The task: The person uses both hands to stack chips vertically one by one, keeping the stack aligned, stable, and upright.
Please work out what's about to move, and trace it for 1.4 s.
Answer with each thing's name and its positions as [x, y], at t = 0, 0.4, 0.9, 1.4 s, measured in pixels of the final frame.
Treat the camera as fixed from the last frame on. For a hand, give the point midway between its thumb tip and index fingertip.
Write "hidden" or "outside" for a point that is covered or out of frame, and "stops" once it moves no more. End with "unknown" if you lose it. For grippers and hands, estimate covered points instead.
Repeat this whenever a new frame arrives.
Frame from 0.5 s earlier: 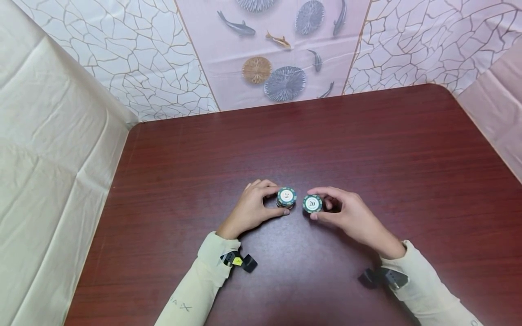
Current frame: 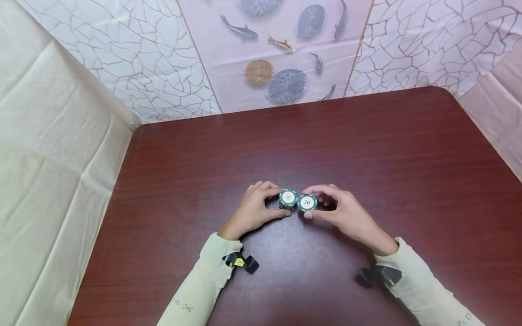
green and white poker chip marked 20: [308, 203] [296, 200] [291, 197] [289, 196]
right hand: [308, 204] [297, 201] [293, 198] [291, 198]

